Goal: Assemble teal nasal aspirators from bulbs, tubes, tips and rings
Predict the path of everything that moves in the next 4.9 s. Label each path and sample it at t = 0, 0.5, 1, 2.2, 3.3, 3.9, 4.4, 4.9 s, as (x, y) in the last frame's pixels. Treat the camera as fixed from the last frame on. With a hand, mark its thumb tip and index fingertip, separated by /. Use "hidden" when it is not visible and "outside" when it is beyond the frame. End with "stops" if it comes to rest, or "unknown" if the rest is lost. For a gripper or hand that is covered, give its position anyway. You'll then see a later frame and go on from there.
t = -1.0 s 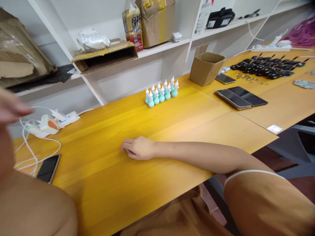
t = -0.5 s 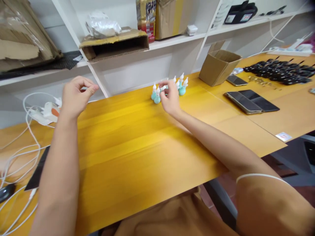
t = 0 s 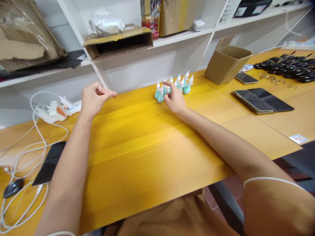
teal aspirator bulb: (160, 99) (157, 104) (128, 138) (133, 141) stops
clear plastic tube: (161, 93) (158, 99) (133, 135) (137, 141) stops
white pointed tip: (162, 88) (159, 95) (136, 132) hidden hidden hidden hidden (142, 138)
left hand: (118, 92)/(104, 96) (115, 98)/(116, 95) (137, 138)/(133, 136) (140, 143)/(136, 143) (138, 143)/(135, 143) (138, 144)/(136, 143) (137, 143)/(136, 142) (138, 144)/(139, 141)
right hand: (165, 94)/(162, 83) (157, 91)/(158, 95) (133, 128)/(137, 129) (134, 136)/(141, 144) (134, 136)/(142, 144) (135, 136)/(143, 144) (135, 135)/(145, 141) (138, 133)/(150, 138)

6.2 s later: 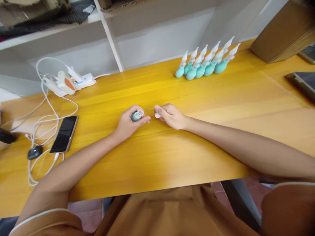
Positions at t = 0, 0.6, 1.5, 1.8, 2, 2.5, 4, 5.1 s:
teal aspirator bulb: (135, 117) (138, 122) (138, 120) (136, 118) (134, 118) (138, 124) (140, 116) (139, 109)
clear plastic tube: (140, 114) (143, 121) (145, 122) (143, 119) (141, 119) (142, 126) (148, 111) hidden
white pointed tip: (157, 115) (155, 122) (156, 116) (157, 116) (157, 115) (155, 123) (155, 116) hidden
left hand: (150, 117)/(141, 118) (154, 123)/(145, 122) (145, 123)/(145, 120) (143, 121)/(143, 118) (150, 120)/(146, 117) (154, 126)/(150, 125) (151, 117)/(146, 113) (142, 106)/(142, 105)
right hand: (153, 107)/(162, 120) (151, 114)/(161, 125) (151, 109)/(155, 120) (152, 108)/(157, 119) (154, 106)/(159, 120) (151, 116)/(159, 127) (153, 106)/(164, 115) (142, 110)/(155, 112)

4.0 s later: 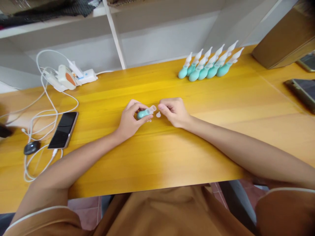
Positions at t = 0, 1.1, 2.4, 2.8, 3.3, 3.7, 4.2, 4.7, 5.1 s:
teal aspirator bulb: (142, 115) (141, 107) (142, 112) (141, 112) (142, 112) (142, 112) (142, 112) (146, 111) (146, 111)
clear plastic tube: (151, 109) hidden (155, 116) (152, 112) stops
teal aspirator bulb: (194, 76) (194, 76) (194, 76) (194, 76) (194, 76) (194, 76) (194, 76) (192, 75) (142, 119)
clear plastic tube: (199, 68) (199, 68) (199, 68) (199, 68) (199, 68) (199, 68) (199, 68) (196, 66) (149, 112)
white pointed tip: (203, 61) (203, 61) (203, 61) (203, 61) (203, 61) (203, 61) (203, 61) (199, 60) (153, 103)
left hand: (153, 115)/(148, 111) (145, 104)/(145, 104) (139, 108)/(143, 106) (138, 112)/(142, 107) (139, 113)/(142, 107) (139, 113)/(143, 107) (139, 113)/(143, 107) (139, 109)/(141, 104) (159, 118)/(154, 107)
right hand: (157, 105)/(166, 114) (144, 109)/(157, 112) (157, 117)/(156, 119) (156, 115)/(153, 114) (156, 112)/(155, 111) (171, 81)/(171, 88) (212, 53)/(228, 69) (210, 54)/(201, 60) (159, 95)/(163, 97)

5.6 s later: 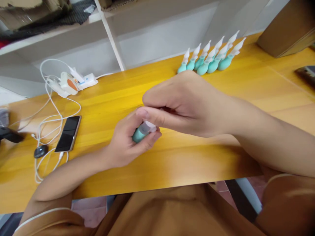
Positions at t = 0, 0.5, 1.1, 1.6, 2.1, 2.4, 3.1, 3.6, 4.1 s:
teal aspirator bulb: (139, 135) (134, 130) hidden hidden (135, 117) (125, 112) (125, 114) (122, 110) (121, 107)
clear plastic tube: (145, 128) (143, 121) (146, 129) (146, 125) (141, 110) (131, 102) (132, 107) (126, 100) (124, 98)
white pointed tip: (151, 125) (150, 112) (155, 98) (159, 105) (154, 100) (146, 107) (144, 104) (145, 104) (141, 101)
left hand: (162, 130)/(155, 132) (161, 126)/(148, 129) (146, 131)/(141, 131) (148, 132)/(141, 128) (151, 117)/(142, 114) (152, 110)/(139, 108) (141, 108)/(134, 111) (145, 106)/(136, 106) (134, 103)/(130, 103)
right hand: (133, 113)/(165, 118) (132, 95)/(155, 114) (150, 90)/(160, 100) (156, 102)/(161, 102) (149, 95)/(162, 102) (138, 100)/(152, 111) (137, 97)/(153, 107) (135, 91)/(152, 104) (135, 88)/(152, 102)

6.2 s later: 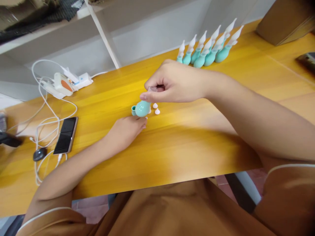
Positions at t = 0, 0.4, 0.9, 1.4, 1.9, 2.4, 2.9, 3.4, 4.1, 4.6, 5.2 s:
teal aspirator bulb: (142, 109) (135, 113) (125, 104) (131, 101) stops
clear plastic tube: (152, 90) (146, 89) (140, 88) (147, 97) (146, 99) stops
teal aspirator bulb: (179, 60) (179, 60) (179, 60) (179, 60) (179, 60) (179, 60) (167, 62) (104, 106) (129, 123) (133, 123) (103, 105)
clear plastic tube: (181, 54) (181, 54) (181, 54) (181, 54) (181, 54) (181, 54) (175, 54) (124, 98) (140, 123) (139, 122) (115, 94)
white pointed tip: (183, 47) (183, 47) (183, 47) (183, 47) (183, 47) (183, 47) (176, 47) (130, 91) (144, 81) (142, 92) (133, 102)
left hand: (142, 126)/(142, 127) (143, 119)/(132, 113) (131, 110)/(130, 102) (132, 105)/(133, 98) (134, 106)/(133, 100) (128, 103)/(130, 98) (117, 94)/(118, 91) (131, 99)/(132, 99) (141, 126)/(137, 127) (139, 127)/(136, 125) (137, 105)/(125, 106)
right hand: (140, 98)/(165, 93) (128, 102)/(156, 104) (131, 82)/(153, 91) (144, 100)/(152, 101) (141, 101)/(153, 102) (192, 43)/(180, 40) (182, 46)/(173, 47) (122, 88)/(134, 86) (130, 65)/(156, 80) (129, 85)/(156, 90) (125, 94)/(149, 105)

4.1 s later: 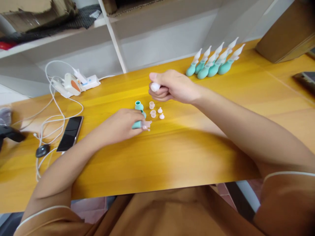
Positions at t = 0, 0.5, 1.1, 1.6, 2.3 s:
teal aspirator bulb: (137, 125) (139, 126) (120, 106) (118, 98) (123, 108)
clear plastic tube: (146, 125) (144, 125) (128, 96) (123, 90) (132, 106)
white pointed tip: (155, 87) (151, 96) (145, 105) (154, 104) (161, 102)
left hand: (147, 129)/(143, 129) (144, 130)/(141, 127) (148, 109)/(136, 108) (130, 98)/(127, 98) (137, 112)/(134, 112)
right hand: (144, 72)/(166, 86) (141, 89)/(165, 96) (141, 97)/(158, 109) (152, 94)/(168, 96) (154, 88)/(164, 94)

